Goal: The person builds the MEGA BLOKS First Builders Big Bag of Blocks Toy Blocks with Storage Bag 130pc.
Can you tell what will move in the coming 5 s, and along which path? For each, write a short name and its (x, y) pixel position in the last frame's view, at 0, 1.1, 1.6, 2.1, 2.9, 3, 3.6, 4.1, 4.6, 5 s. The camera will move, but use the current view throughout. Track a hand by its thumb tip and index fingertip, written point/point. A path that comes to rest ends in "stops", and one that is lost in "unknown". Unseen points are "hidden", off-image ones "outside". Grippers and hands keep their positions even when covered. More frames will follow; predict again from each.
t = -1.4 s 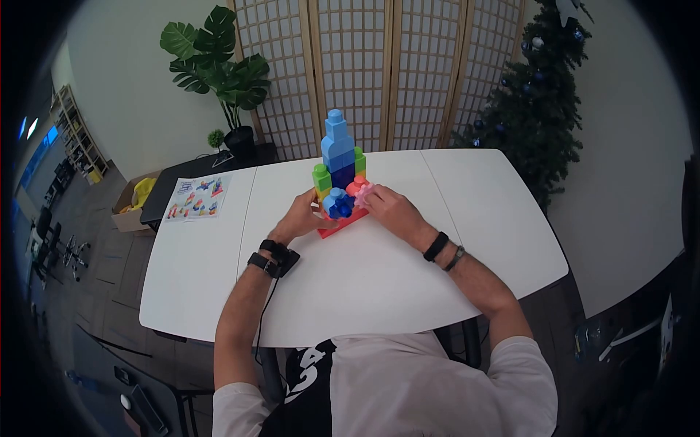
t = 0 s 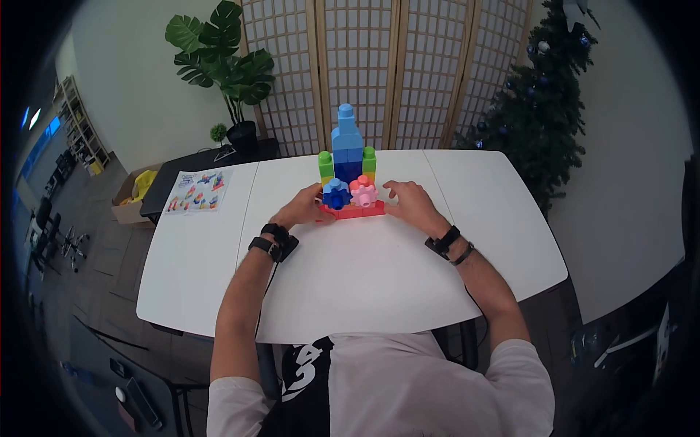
left hand: (333, 217)/(333, 190) (342, 212)/(338, 186) (341, 210)/(332, 184) (340, 213)/(333, 184) (319, 212)/(302, 159) (315, 173)/(295, 138) (339, 123)/(338, 127) (295, 114)/(309, 107) (238, 108)/(256, 73) (159, 224)/(184, 49)
right hand: (389, 201)/(389, 188) (357, 213)/(356, 180) (352, 213)/(356, 183) (352, 212)/(357, 183) (385, 193)/(378, 165) (382, 162)/(379, 144) (340, 123)/(346, 126) (370, 105)/(356, 108) (413, 93)/(392, 84) (443, 108)/(419, 86)

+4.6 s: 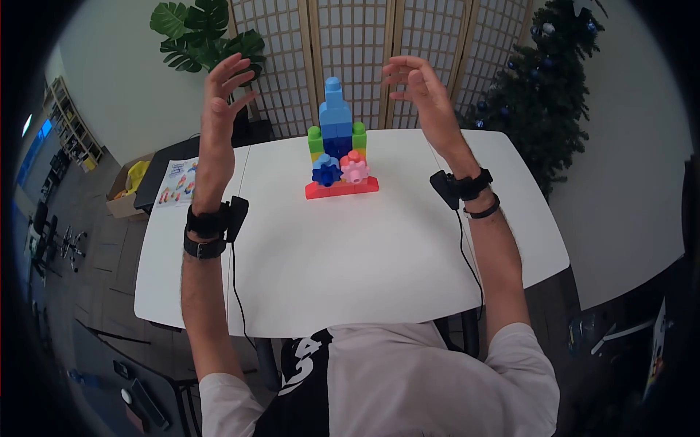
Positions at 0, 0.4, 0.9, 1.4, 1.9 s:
left hand: (214, 97)/(237, 55) (124, 256)/(142, 40) unknown
right hand: (415, 71)/(390, 61) (454, 91)/(423, 64) (622, 278)/(658, 120) (616, 292)/(660, 203) unknown

